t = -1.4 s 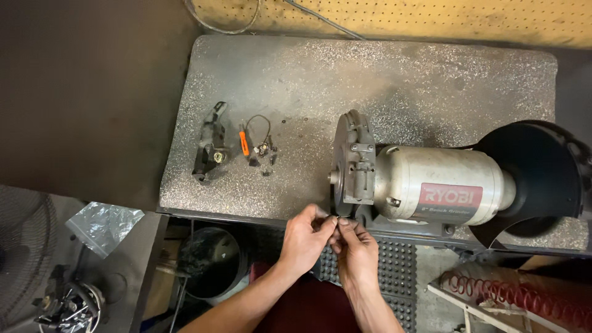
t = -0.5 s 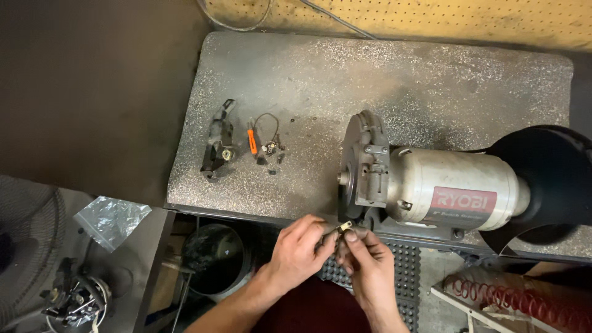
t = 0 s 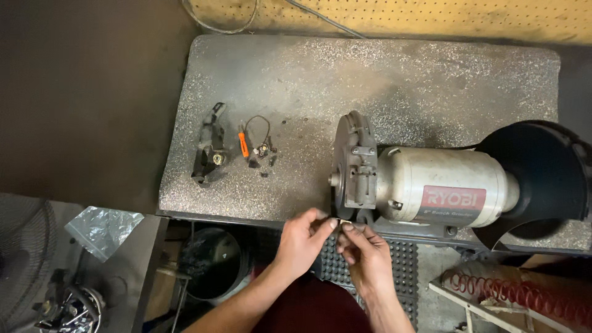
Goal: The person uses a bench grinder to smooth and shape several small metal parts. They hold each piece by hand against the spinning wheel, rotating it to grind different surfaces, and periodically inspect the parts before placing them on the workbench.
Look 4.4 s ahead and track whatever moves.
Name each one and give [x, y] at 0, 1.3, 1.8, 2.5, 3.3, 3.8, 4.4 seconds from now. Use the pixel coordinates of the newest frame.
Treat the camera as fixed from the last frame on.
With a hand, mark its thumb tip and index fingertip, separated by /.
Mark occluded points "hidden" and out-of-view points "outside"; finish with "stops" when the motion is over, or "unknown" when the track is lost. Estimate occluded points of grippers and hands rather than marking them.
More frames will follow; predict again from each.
small flat brass piece: [344, 222] [342, 221] [339, 234] [342, 230] [341, 221] stops
left hand: [335, 223]/[331, 222] [340, 227]/[335, 233] [329, 231]/[332, 227] [333, 228]/[334, 224] [339, 225]/[339, 227] [345, 227]/[344, 232] [342, 227]/[344, 226]
right hand: [344, 230]/[344, 233] [349, 230]/[347, 236] [347, 244]/[348, 240] [344, 239]/[343, 250] [344, 229]/[345, 240] [353, 229]/[355, 226] [351, 227]/[352, 226]

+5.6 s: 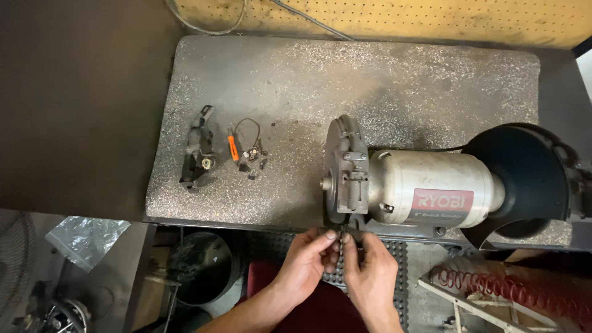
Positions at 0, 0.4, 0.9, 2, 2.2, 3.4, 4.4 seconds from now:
small flat brass piece: [339, 235] [336, 237] [341, 244] [329, 224] [330, 225] [334, 226] [278, 229]
left hand: [333, 234]/[332, 239] [332, 233]/[332, 238] [337, 247]/[333, 252] [329, 229]/[326, 233] [332, 233]/[329, 235] [336, 233]/[335, 234] [278, 236]/[277, 238]
right hand: [350, 239]/[350, 243] [349, 246]/[355, 262] [350, 249]/[348, 250] [336, 230]/[333, 241] [338, 231]/[336, 242] [342, 236]/[338, 233] [281, 237]/[280, 234]

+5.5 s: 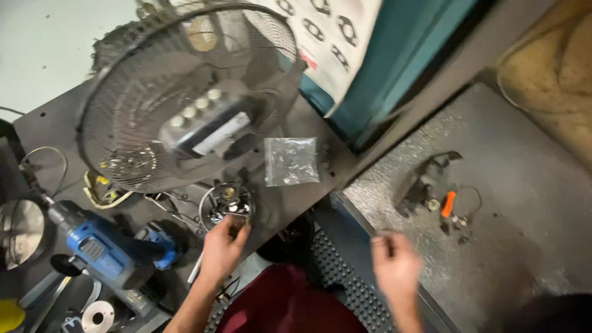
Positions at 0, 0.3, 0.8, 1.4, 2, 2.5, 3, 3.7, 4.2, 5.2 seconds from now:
small dark steel part: hidden hidden hidden hidden hidden [470, 255] [483, 269] [471, 302] outside outside
left hand: [247, 227]/[246, 226] [222, 230]/[217, 233] [220, 221]/[215, 222] [303, 214]/[307, 210] [333, 240]/[338, 236] [418, 265]/[414, 263] [456, 265]/[457, 254] [471, 302]/[473, 302] outside outside
right hand: [382, 237]/[384, 235] [242, 228]/[244, 220] [241, 229]/[229, 215] [455, 236]/[457, 242] [459, 229]/[465, 231] [476, 258]/[472, 257] [483, 271]/[479, 267] [470, 314]/[463, 311] outside outside

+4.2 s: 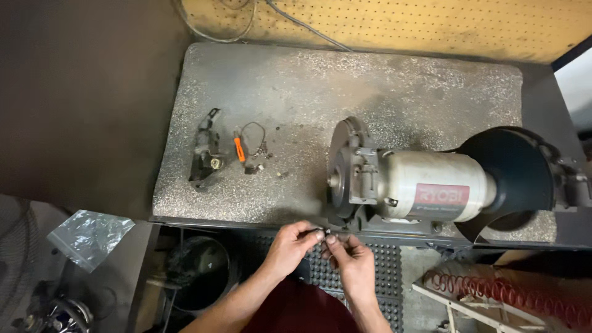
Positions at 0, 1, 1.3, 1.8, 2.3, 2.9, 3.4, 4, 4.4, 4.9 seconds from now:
small dark steel part: [327, 232] [342, 224] stops
left hand: [324, 236]/[322, 240] [338, 224]/[333, 233] [342, 224]/[338, 234] [341, 224]/[335, 233] [340, 223]/[332, 234] [341, 224]/[332, 234] [337, 228]/[337, 227] [339, 227]/[341, 227] stops
right hand: [330, 239]/[327, 243] [346, 226]/[341, 237] [350, 226]/[343, 238] [350, 225]/[344, 239] [352, 225]/[344, 240] [353, 224]/[344, 241] [347, 230]/[345, 225] [349, 224]/[346, 235] stops

